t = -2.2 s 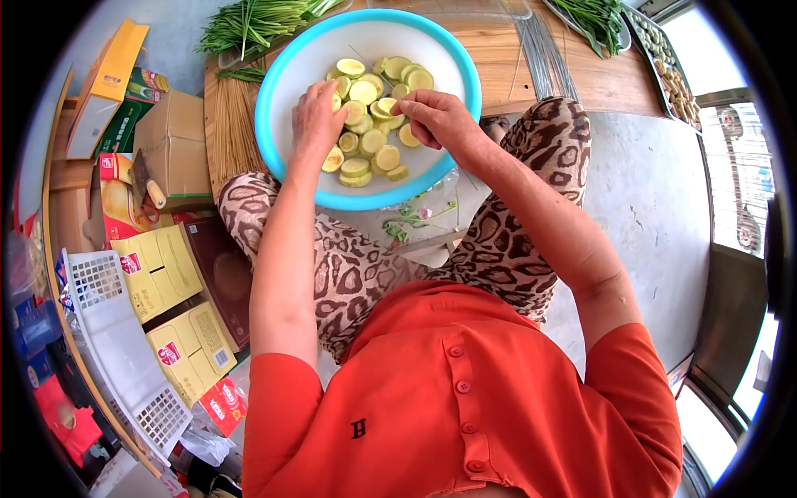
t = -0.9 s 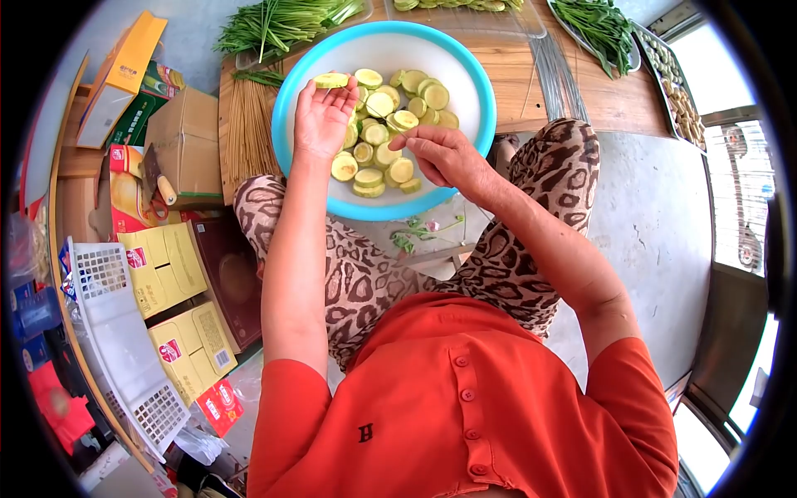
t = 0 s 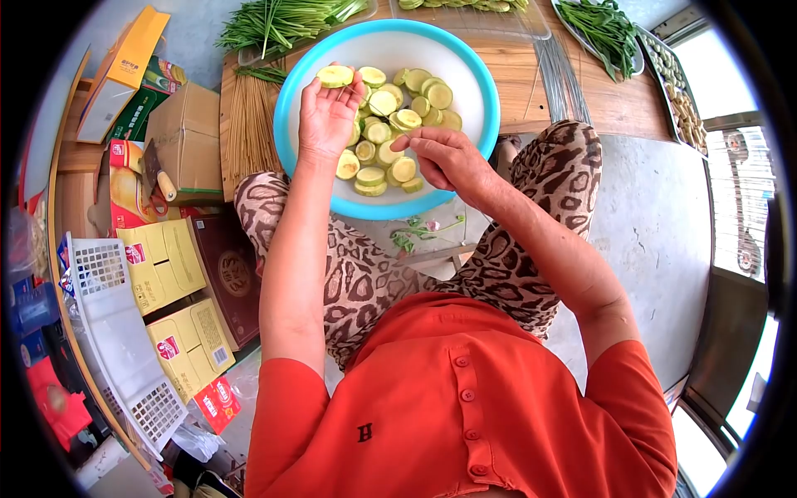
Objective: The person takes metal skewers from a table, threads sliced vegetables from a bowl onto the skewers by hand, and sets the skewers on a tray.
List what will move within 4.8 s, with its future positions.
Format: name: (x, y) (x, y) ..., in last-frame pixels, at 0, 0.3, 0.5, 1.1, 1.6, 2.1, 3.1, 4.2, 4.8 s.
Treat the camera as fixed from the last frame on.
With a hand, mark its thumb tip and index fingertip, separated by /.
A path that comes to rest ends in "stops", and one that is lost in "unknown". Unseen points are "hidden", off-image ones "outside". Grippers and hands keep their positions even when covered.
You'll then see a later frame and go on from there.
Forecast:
thin metal skewer: (401, 141) (397, 137) (393, 135) (387, 131) (402, 114) (435, 97) (416, 121) (402, 138) (400, 135)
zucchini slice: (335, 76) (347, 76) (342, 74) (346, 75) (374, 79) (423, 62) (397, 87) (378, 107) (378, 103)
left hand: (317, 77)/(337, 68) (330, 78)/(350, 66) (316, 75)/(345, 64) (322, 73)/(351, 64) (347, 75)/(380, 69) (381, 109)/(380, 109) (338, 71)/(358, 71) (322, 75)/(354, 66) (330, 75)/(361, 67)
right hand: (415, 140)/(396, 152) (412, 138)/(395, 149) (409, 136)/(391, 147) (402, 133)/(384, 143) (403, 114)/(386, 122) (443, 99)/(426, 105) (428, 123)/(411, 134) (415, 139)/(402, 155) (413, 137)/(399, 149)

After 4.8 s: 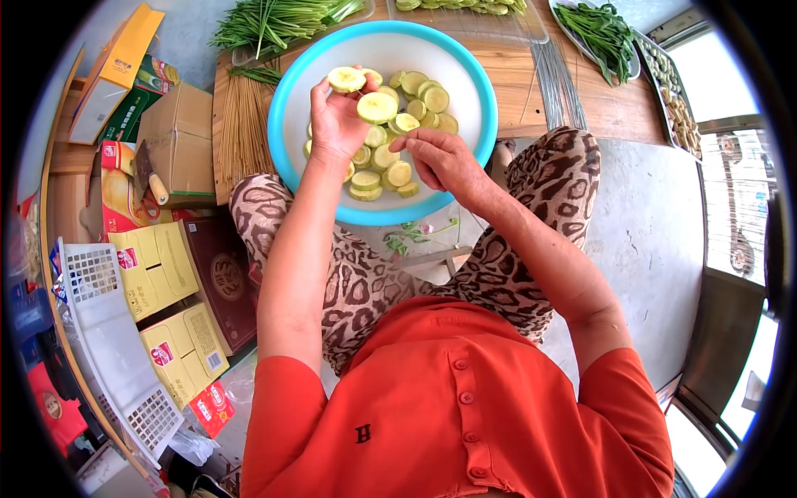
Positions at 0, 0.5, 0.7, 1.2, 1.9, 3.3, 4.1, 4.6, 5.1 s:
thin metal skewer: (398, 141) (395, 141) (394, 142) (393, 139) (392, 136) (407, 104) outside hidden hidden
zucchini slice: (377, 107) (372, 106) (372, 107) (370, 106) (377, 114) (360, 55) outside hidden hidden
zucchini slice: (346, 80) (346, 81) (345, 80) (349, 82) (355, 87) (338, 34) outside hidden hidden
left hand: (328, 77)/(359, 70) (326, 78)/(360, 65) (327, 76)/(360, 64) (333, 76)/(366, 64) (340, 83)/(371, 72) (286, 82)/(312, 75) (320, 57)/(346, 52) (333, 66)/(353, 60) (347, 75)/(369, 71)
right hand: (412, 142)/(397, 155) (408, 141)/(393, 154) (408, 141)/(393, 156) (403, 140)/(389, 152) (393, 135)/(384, 149) (433, 114)/(419, 118) outside (534, 32)/(532, 38) (536, 96)/(544, 102)

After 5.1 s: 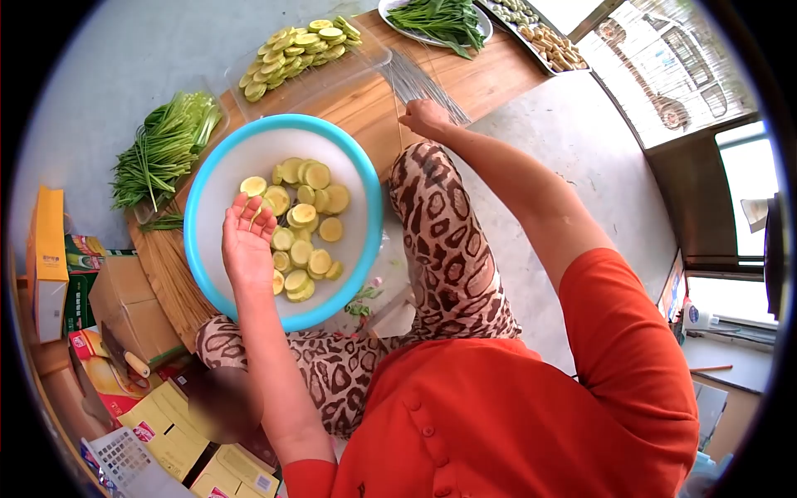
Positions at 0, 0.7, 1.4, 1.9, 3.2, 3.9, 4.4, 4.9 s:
thin metal skewer: hidden (422, 104) (304, 239) (301, 190) hidden (299, 239) stops
zucchini slice: hidden hidden hidden hidden (245, 208) (233, 206) stops
left hand: (227, 211)/(244, 195) (225, 210)/(243, 195) (214, 218)/(232, 205) (264, 207)/(265, 199) (232, 211)/(236, 205) (214, 213)/(224, 205) (215, 213)/(219, 205) (218, 214)/(215, 203)
right hand: (401, 119)/(412, 119) (409, 124)/(418, 126) (315, 252)/(319, 253) (298, 188)/(296, 196) unknown

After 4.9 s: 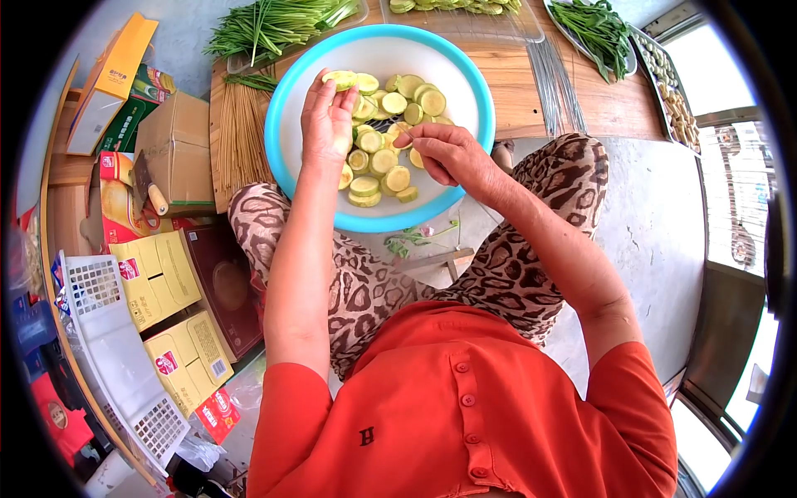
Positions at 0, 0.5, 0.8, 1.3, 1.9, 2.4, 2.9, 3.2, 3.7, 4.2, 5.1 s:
thin metal skewer: (402, 138) (396, 137) (393, 137) (395, 131) (422, 105) (493, 85) (509, 97) (505, 98) (474, 106) (396, 135) (394, 139)
zucchini slice: (340, 80) (347, 84) (344, 81) (354, 78) (405, 77) (495, 43) (506, 45) (498, 47) (459, 64) (379, 110) (377, 117)
zucchini slice: hidden hidden hidden hidden hidden hidden hidden hidden (386, 80) (300, 80) (306, 78)
left hand: (328, 82)/(329, 72) (323, 82)/(336, 73) (318, 81)/(335, 74) (327, 77)/(348, 70) (373, 84)/(388, 77) (431, 94)/(430, 84) (435, 103)/(436, 91) (441, 147)/(449, 124) (381, 78)/(389, 75) (272, 82)/(310, 71) (278, 81)/(320, 66)
right hand: (419, 141)/(400, 148) (411, 139)/(394, 145) (407, 141)/(389, 145) (410, 133)/(390, 138) (422, 101)/(410, 111) (497, 67)/(479, 64) (505, 68)/(487, 65) (499, 71)/(480, 68) (468, 88)/(448, 90) (409, 134)/(389, 145) (407, 139)/(387, 150)

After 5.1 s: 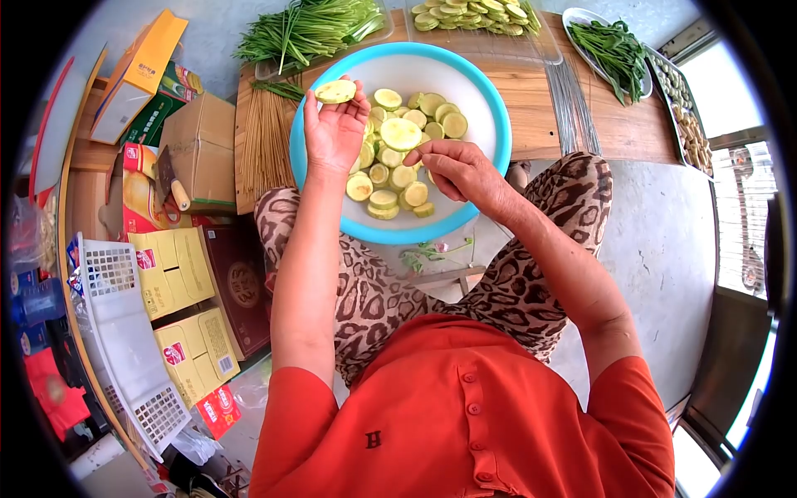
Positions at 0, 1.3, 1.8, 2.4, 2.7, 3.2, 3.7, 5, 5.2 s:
thin metal skewer: (416, 154) (414, 147) (400, 156) (392, 156) (388, 156) (387, 154) (399, 150) (510, 49) (517, 23)
zucchini slice: (401, 133) (399, 123) (376, 129) (370, 129) (367, 131) (367, 130) (364, 118) (484, 14) outside
zucchini slice: (335, 91) (365, 96) (347, 104) (344, 104) (340, 106) (342, 106) (335, 98) outside outside
left hand: (308, 91)/(348, 80) (339, 89)/(377, 81) (327, 101)/(360, 85) (330, 102)/(358, 87) (329, 103)/(355, 89) (325, 102)/(356, 88) (300, 106)/(345, 81) (353, 95)/(372, 91) (358, 90)/(377, 89)
right hand: (428, 155)/(408, 165) (420, 147)/(404, 155) (405, 164)/(398, 174) (396, 162)/(389, 172) (392, 164)/(385, 173) (391, 161)/(382, 171) (402, 141)/(387, 153) (511, 49)/(502, 55) (515, 23)/(509, 29)

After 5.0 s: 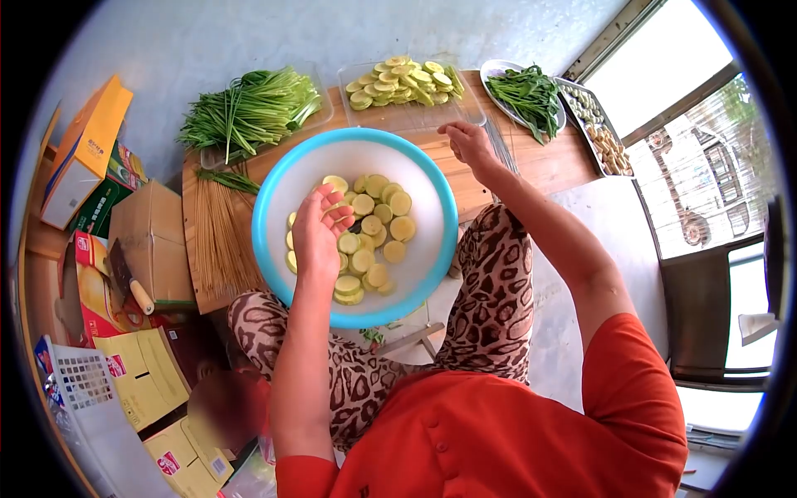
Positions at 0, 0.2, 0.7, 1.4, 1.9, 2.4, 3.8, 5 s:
thin metal skewer: (446, 127) (449, 99) (452, 92) hidden hidden hidden hidden hidden
zucchini slice: (422, 96) (428, 73) (433, 70) hidden hidden hidden hidden hidden
zucchini slice: (408, 82) (415, 58) (422, 60) hidden hidden hidden hidden hidden
thin metal skewer: hidden hidden hidden (510, 172) (514, 179) (488, 196) (415, 238) (403, 242)
zucchini slice: hidden hidden hidden hidden hidden hidden (337, 217) (311, 214)
left hand: (317, 194)/(330, 188) (322, 190)/(336, 185) (330, 186)/(347, 183) (343, 195)/(355, 194) (346, 196)/(358, 194) (317, 197)/(331, 192) (330, 227)/(317, 212) (295, 201)/(312, 199)
right hand: (448, 128)/(439, 134) (448, 99)/(442, 105) (450, 96)/(454, 94) (499, 186)/(502, 184) (503, 183)/(505, 188) (487, 193)/(491, 205) (407, 220)/(399, 228) (399, 238)/(393, 250)

